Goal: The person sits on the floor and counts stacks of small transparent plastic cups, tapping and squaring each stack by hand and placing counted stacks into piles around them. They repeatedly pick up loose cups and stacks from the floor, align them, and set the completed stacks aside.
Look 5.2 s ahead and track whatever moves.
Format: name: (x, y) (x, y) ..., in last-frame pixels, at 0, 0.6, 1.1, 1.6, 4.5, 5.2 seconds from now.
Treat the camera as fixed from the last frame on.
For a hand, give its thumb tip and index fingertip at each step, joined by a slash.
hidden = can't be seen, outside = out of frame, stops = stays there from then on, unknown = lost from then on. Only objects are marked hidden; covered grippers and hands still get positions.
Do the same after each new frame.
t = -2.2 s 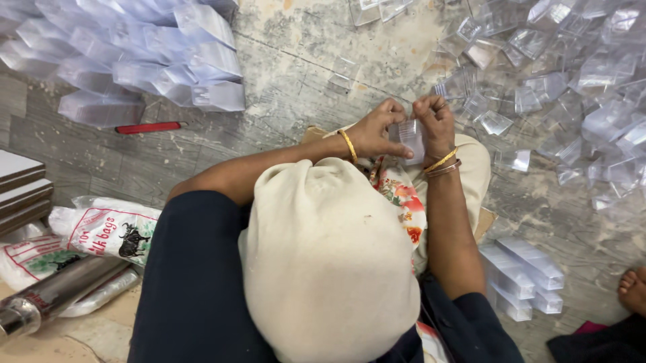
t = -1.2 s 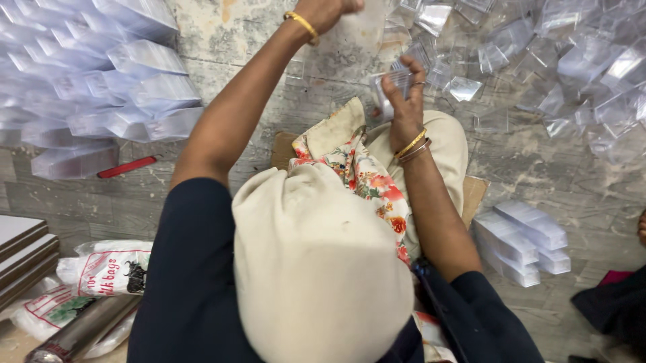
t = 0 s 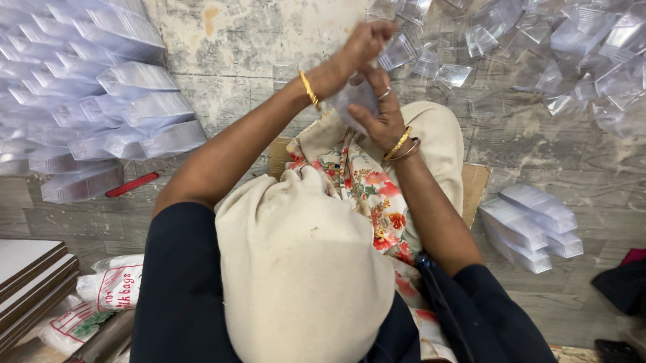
stack of clear plastic cups: (355, 103) (387, 94) (397, 95) (396, 93) (368, 92) (361, 93)
left hand: (377, 39)/(386, 32) (377, 16)/(372, 12) unknown
right hand: (351, 109)/(361, 65) (379, 86)/(411, 53) (403, 94)/(425, 63) (397, 87)/(421, 59) (362, 97)/(385, 51) (355, 109)/(381, 53)

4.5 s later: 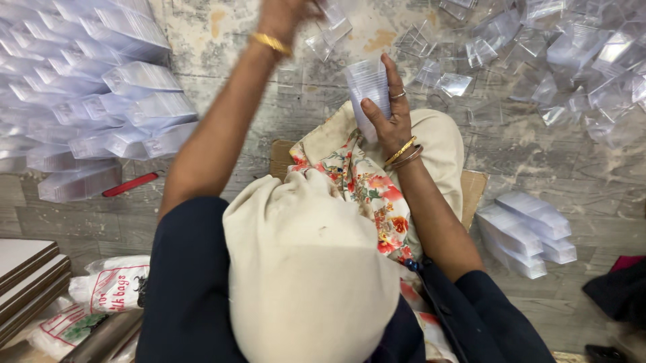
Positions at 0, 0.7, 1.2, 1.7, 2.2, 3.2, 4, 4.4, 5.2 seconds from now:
stack of clear plastic cups: (369, 98) (363, 99) (352, 112) (381, 95) (380, 96) (381, 91) (368, 92) (359, 97) (354, 116)
clear plastic cup: (334, 24) (334, 24) (334, 24) (353, 34) (372, 43) hidden hidden hidden hidden
right hand: (364, 103)/(387, 58) (356, 115)/(383, 61) (351, 131)/(362, 76) (380, 109)/(400, 55) (375, 107)/(402, 53) (385, 103)/(396, 60) (368, 114)/(386, 61) (360, 117)/(377, 64) (356, 130)/(357, 75)

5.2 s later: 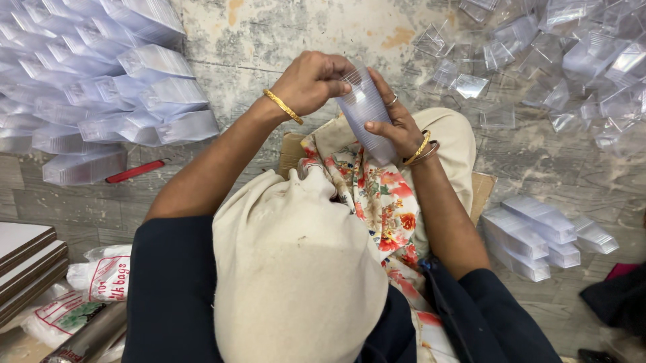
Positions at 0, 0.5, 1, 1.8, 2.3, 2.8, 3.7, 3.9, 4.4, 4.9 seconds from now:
stack of clear plastic cups: (365, 113) (365, 113) (363, 109) (365, 109) (378, 106) (370, 109) (368, 105) (366, 105) (365, 102) (382, 103)
left hand: (347, 89)/(353, 78) (343, 81)/(352, 67) (352, 102)/(342, 86) (346, 92)/(339, 68) (286, 47)/(305, 18) (353, 97)/(357, 85) (361, 108)/(353, 96) (357, 101)/(346, 95) (347, 98)/(345, 53) (277, 51)/(296, 11)
right hand: (367, 127)/(370, 72) (368, 127)/(369, 72) (366, 124)/(368, 80) (368, 122)/(372, 82) (382, 116)/(385, 61) (369, 119)/(372, 82) (370, 117)/(384, 82) (369, 115)/(381, 87) (376, 112)/(383, 84) (388, 109)/(391, 66)

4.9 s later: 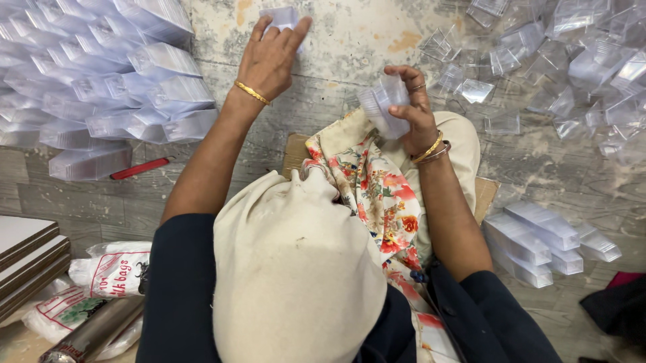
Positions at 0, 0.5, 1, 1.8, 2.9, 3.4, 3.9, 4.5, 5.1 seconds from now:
stack of clear plastic cups: (387, 106) (381, 104) (390, 110) (392, 109) (390, 110) (395, 116) (397, 108) (398, 105) (404, 91)
short stack of clear plastic cups: (282, 22) (281, 29) (281, 29) (262, 11) hidden hidden hidden hidden hidden
clear plastic cup: hidden hidden hidden hidden hidden hidden hidden (349, 13) (314, 43)
left hand: (284, 52)/(303, 13) (365, 107)/(368, 96) (319, 66)/(330, 50) (282, 41)/(297, 18) (226, 25)/(220, 22) unknown
right hand: (393, 111)/(397, 70) (376, 119)/(386, 86) (394, 101)/(404, 79) (397, 96)/(407, 77) (395, 98)/(404, 79) (398, 105)/(406, 87) (401, 97)/(407, 76) (406, 91)/(407, 73) (413, 74)/(415, 60)

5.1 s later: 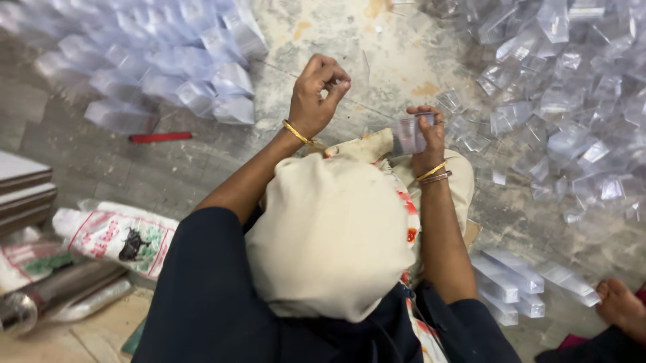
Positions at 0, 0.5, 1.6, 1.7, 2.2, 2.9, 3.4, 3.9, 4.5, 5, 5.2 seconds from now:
stack of clear plastic cups: (412, 133) (422, 113) hidden hidden hidden (360, 105) (393, 137) (360, 93) (377, 104) (364, 77) (352, 57)
clear plastic cup: (353, 71) (278, 133) (479, 165) (497, 176) (480, 188) hidden hidden hidden hidden hidden hidden
clear plastic cup: hidden hidden hidden hidden hidden hidden hidden (476, 84) (476, 84) (429, 77) (439, 75)
left hand: (346, 85)/(345, 81) (275, 126)/(272, 124) (471, 151)/(473, 152) (472, 166)/(474, 167) (470, 171)/(484, 177) (484, 144)/(493, 146) (393, 136)/(404, 133) (361, 107)/(363, 94) (369, 120)/(379, 101) (358, 93)/(358, 73) (353, 76)/(350, 56)
right hand: (423, 120)/(425, 110) (424, 107)/(424, 101) (310, 120)/(328, 102) (307, 117)/(327, 97) (306, 119)/(321, 91) (343, 104)/(375, 88) (402, 131)/(411, 110) (434, 122)/(454, 115) (372, 125)/(400, 93) (413, 83)/(424, 83) (412, 91)/(423, 87)

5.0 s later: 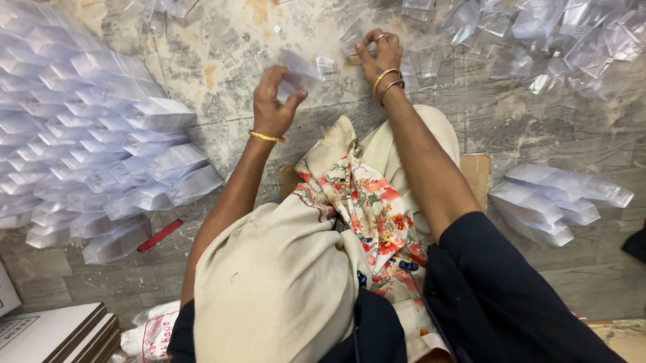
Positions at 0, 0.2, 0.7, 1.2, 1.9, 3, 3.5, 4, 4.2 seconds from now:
stack of clear plastic cups: (298, 76) (275, 64) (279, 82) (278, 93) (261, 93) (267, 97) stops
clear plastic cup: (353, 40) (352, 44) (350, 60) (390, 56) (521, 70) hidden hidden hidden hidden
left hand: (302, 93)/(290, 75) (288, 81)/(272, 65) (286, 97)/(280, 77) (283, 108)/(281, 90) (267, 107)/(259, 91) (273, 109)/(265, 93) stops
right hand: (354, 43)/(364, 37) (352, 56)/(361, 46) (363, 70)/(368, 66) (388, 81)/(413, 51) (504, 76)/(545, 71) unknown

